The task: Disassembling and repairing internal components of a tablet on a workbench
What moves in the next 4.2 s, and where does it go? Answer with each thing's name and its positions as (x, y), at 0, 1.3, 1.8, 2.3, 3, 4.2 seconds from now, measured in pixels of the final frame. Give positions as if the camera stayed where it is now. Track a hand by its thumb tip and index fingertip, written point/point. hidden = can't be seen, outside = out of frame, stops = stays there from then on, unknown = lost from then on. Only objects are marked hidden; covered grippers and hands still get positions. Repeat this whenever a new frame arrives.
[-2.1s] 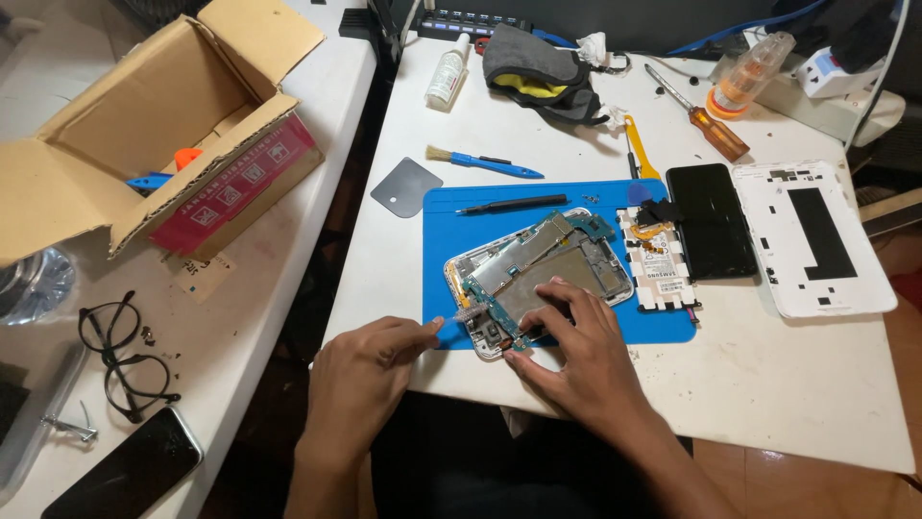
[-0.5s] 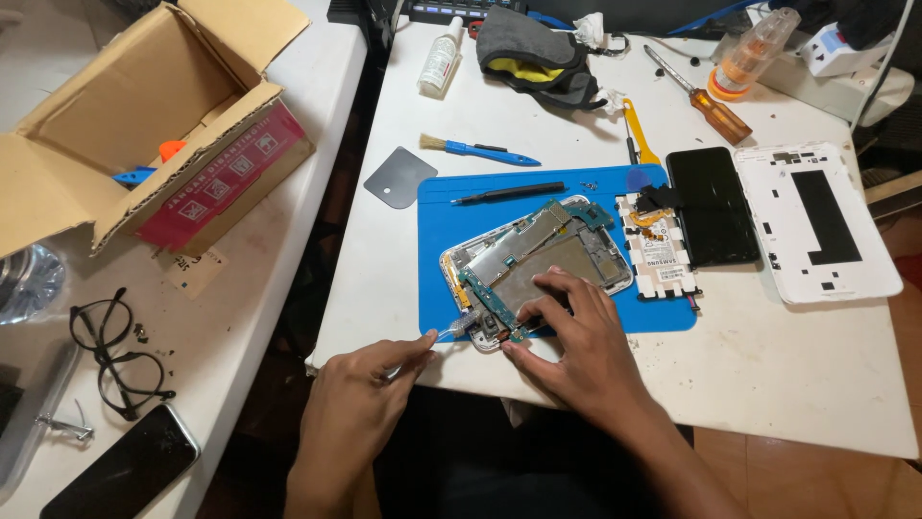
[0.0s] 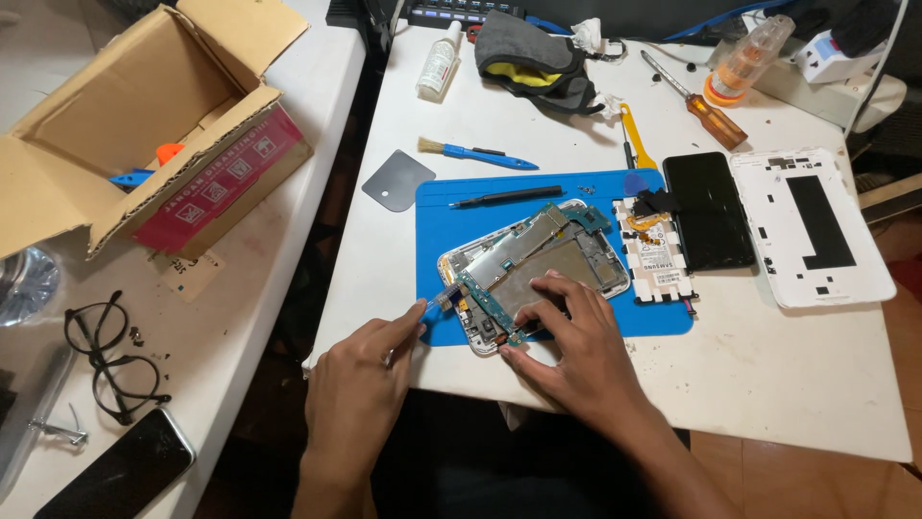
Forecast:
blue and clear toothbrush: (426, 317) (406, 304) (443, 276) (451, 262) (450, 267) (449, 317)
left hand: (417, 338)/(426, 303) (417, 316)/(410, 287) (456, 287)/(449, 266) (453, 277)/(448, 269) (444, 282)/(450, 255) (461, 324)/(471, 313)
right hand: (507, 351)/(517, 321) (506, 350)/(516, 322) (505, 353)/(512, 321) (507, 353)/(507, 322) (503, 371)/(489, 312) (504, 362)/(497, 325)

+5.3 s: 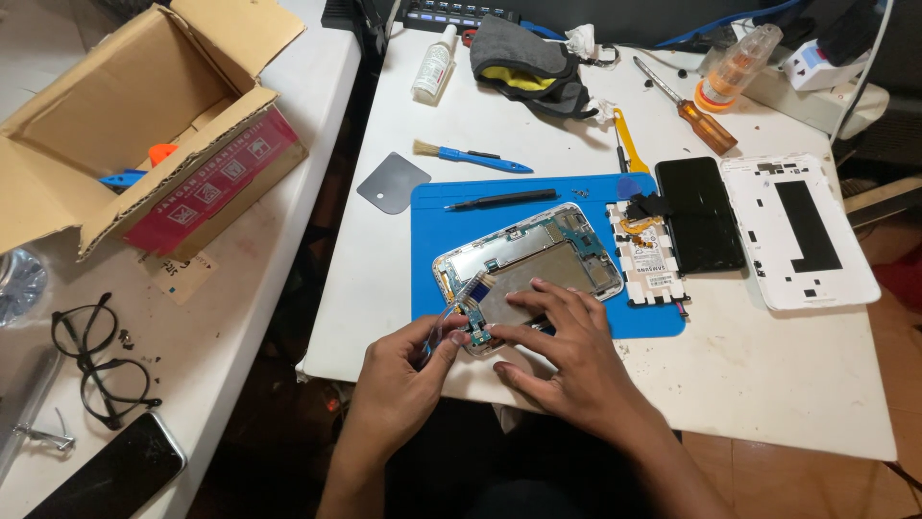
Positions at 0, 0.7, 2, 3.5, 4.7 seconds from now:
blue and clear toothbrush: (447, 317) (456, 326) (452, 327) (412, 327) (433, 329)
left hand: (462, 337)/(469, 321) (469, 342)/(476, 333) (474, 346)/(475, 327) (404, 355)/(412, 310) (414, 351)/(437, 318)
right hand: (500, 369)/(490, 331) (496, 379)/(485, 331) (503, 373)/(491, 332) (500, 365)/(497, 321) (469, 347)/(478, 303)

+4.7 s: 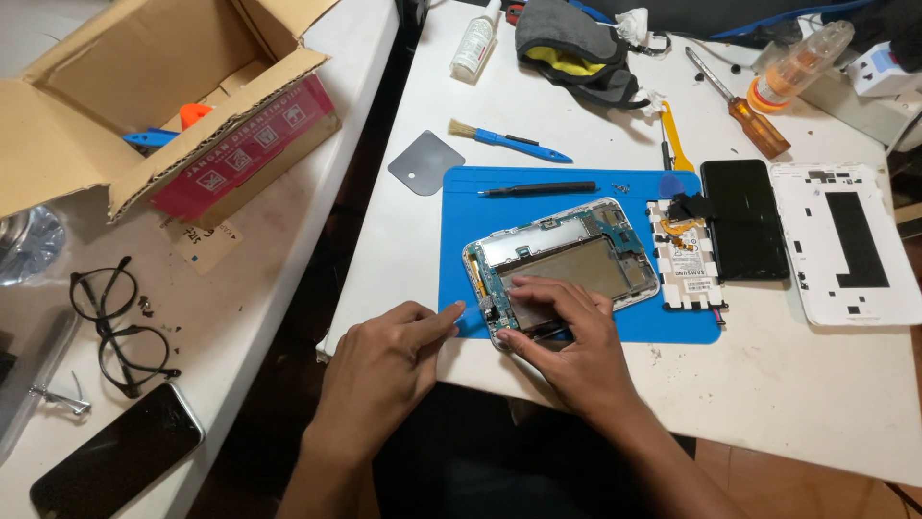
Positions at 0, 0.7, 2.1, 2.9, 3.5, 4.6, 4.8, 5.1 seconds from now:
blue and clear toothbrush: (461, 319) (459, 316) (454, 309) (461, 305) (471, 336) (466, 321) (467, 318) (458, 308)
left hand: (441, 340)/(465, 308) (439, 337)/(463, 306) (450, 335)/(459, 301) (452, 336)/(462, 297) (454, 367)/(469, 325) (457, 346)/(467, 309) (459, 342)/(466, 305) (452, 332)/(460, 293)
right hand: (498, 341)/(511, 296) (498, 344)/(517, 288) (499, 342)/(524, 313) (499, 342)/(527, 312) (498, 341)/(523, 283) (499, 340)/(520, 289) stops

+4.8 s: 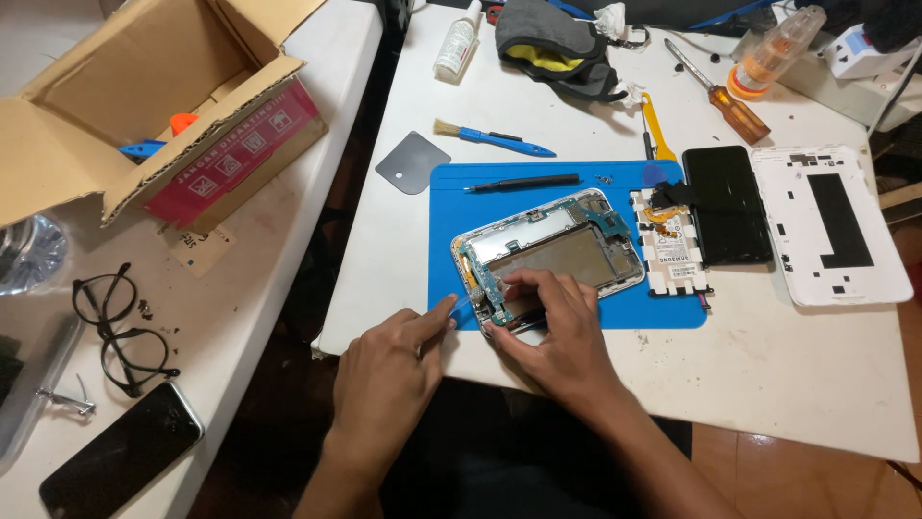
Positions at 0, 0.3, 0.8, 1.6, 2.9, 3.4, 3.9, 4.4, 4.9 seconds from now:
blue and clear toothbrush: (455, 310) (447, 301) (458, 321) (456, 314) (456, 316) (458, 334) (453, 326) (437, 300) (441, 294)
left hand: (448, 334)/(455, 298) (441, 324)/(449, 287) (448, 349)/(459, 312) (446, 338)/(456, 301) (448, 339)/(457, 305) (444, 355)/(461, 325) (440, 351)/(453, 315) (434, 323)/(441, 289) (428, 311)/(444, 292)
right hand: (487, 330)/(505, 281) (488, 332)/(503, 284) (494, 326)/(503, 289) (489, 331)/(498, 306) (490, 329)/(503, 307) (494, 327)/(508, 311) (494, 328)/(509, 306) (495, 326)/(506, 309) (494, 321)/(495, 310)

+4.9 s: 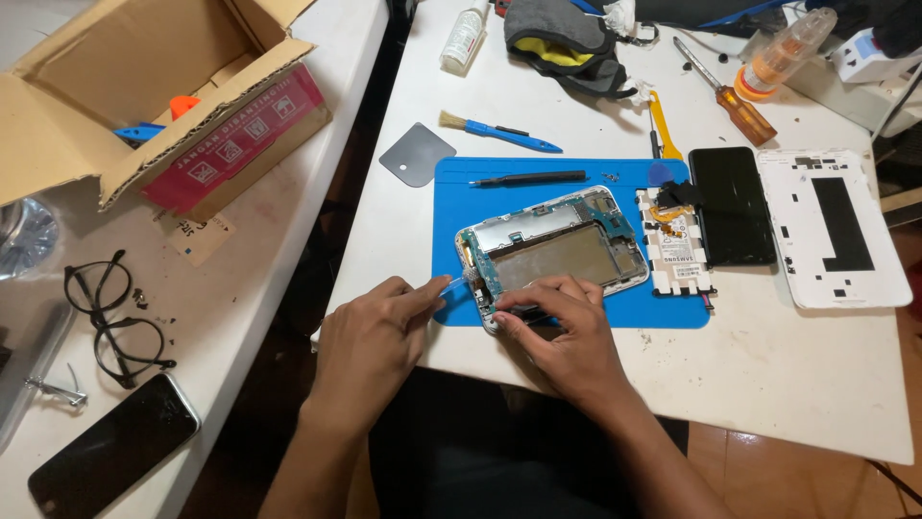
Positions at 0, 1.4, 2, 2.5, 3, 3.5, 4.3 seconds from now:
blue and clear toothbrush: (447, 288) (404, 279) (443, 275) (475, 213) (517, 190) (524, 191) (452, 220)
blue-green motherboard with metal shields: (539, 234) (542, 239) (543, 240) (543, 238) (548, 240) (547, 248) (524, 246)
left hand: (433, 306)/(450, 287) (402, 302)/(408, 273) (447, 293)/(454, 275) (477, 241)/(466, 233) (520, 251)/(505, 209) (528, 273)/(510, 223) (488, 237)/(463, 237)
right hand: (500, 317)/(501, 306) (496, 329)/(495, 302) (495, 328)/(510, 282) (545, 324)/(551, 310) (576, 322)/(615, 270) (575, 336)/(601, 287) (539, 359)/(569, 279)

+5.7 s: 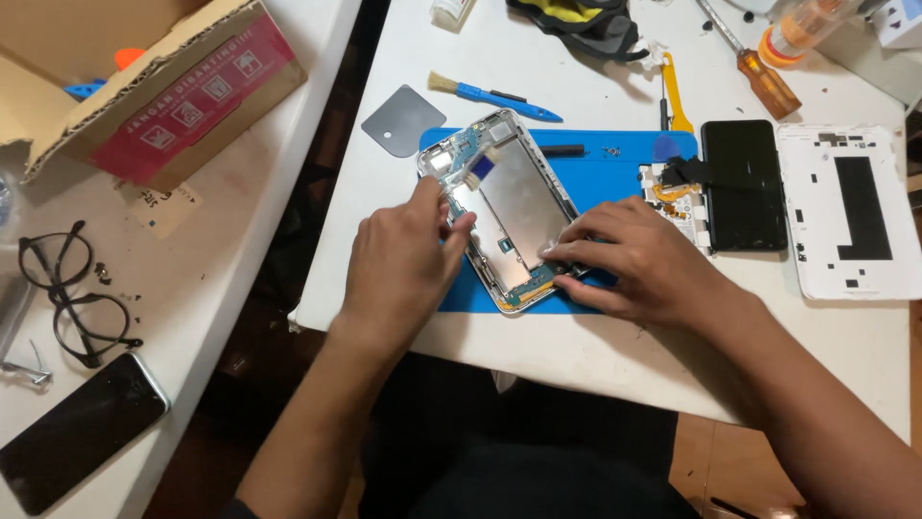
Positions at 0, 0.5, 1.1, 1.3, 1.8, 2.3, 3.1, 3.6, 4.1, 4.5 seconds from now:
blue and clear toothbrush: (452, 195) (496, 253) (486, 254) (482, 249) (457, 262) (443, 267) (449, 274) (454, 275) (467, 281) (474, 278)
opened white tablet chassis: (504, 212) (505, 211) (505, 211) (509, 209) (527, 209) (531, 210) (546, 205) stops
blue-green motherboard with metal shields: (484, 218) (485, 217) (485, 216) (489, 214) (506, 212) (508, 213) (524, 205) stops
left hand: (470, 219)/(448, 226) (471, 277)/(524, 246) (471, 270)/(516, 246) (471, 262)/(515, 238) (477, 271)/(497, 248) (475, 275)/(488, 252) (485, 279)/(493, 266) (487, 283)/(496, 267) (501, 289)/(502, 266) (504, 287)/(506, 268)
right hand: (556, 284)/(554, 264) (570, 270)/(553, 256) (575, 266)/(559, 254) (576, 265)/(565, 257) (577, 275)/(568, 260) (580, 279)/(564, 261) stops

